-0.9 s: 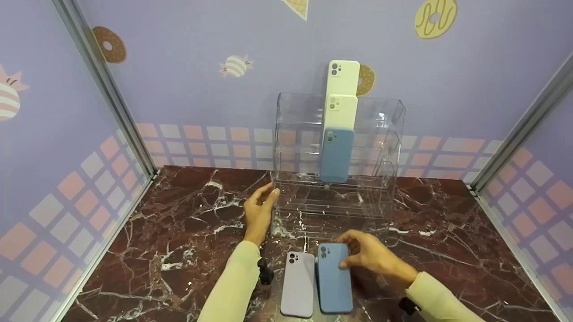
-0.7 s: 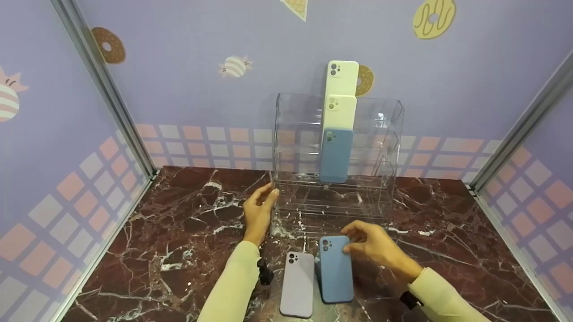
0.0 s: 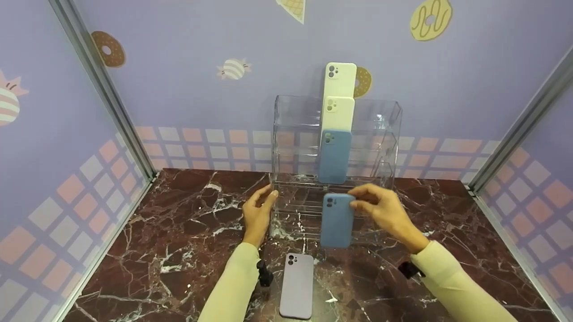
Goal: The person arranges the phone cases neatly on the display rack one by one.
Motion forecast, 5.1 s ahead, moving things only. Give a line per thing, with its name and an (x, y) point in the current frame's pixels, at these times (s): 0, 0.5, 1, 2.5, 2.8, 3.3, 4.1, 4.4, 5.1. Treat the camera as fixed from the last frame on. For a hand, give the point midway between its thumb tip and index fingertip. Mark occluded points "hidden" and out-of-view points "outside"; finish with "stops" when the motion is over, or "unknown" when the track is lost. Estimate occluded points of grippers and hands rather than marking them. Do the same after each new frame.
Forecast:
blue phone case: (337, 220) (336, 189) (334, 177) (331, 186) stops
right hand: (347, 197) (349, 167) (345, 155) (342, 162) (347, 163) (334, 194) (306, 245) (303, 257) (305, 265)

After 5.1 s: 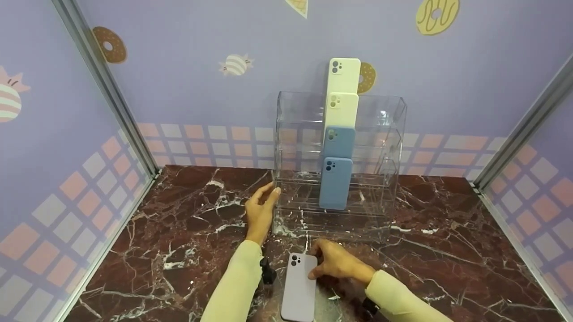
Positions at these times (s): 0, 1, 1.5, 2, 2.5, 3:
lavender phone case: (299, 287) (324, 230) (332, 210) (334, 209) (334, 211) (333, 214)
right hand: (307, 262) (332, 206) (342, 189) stops

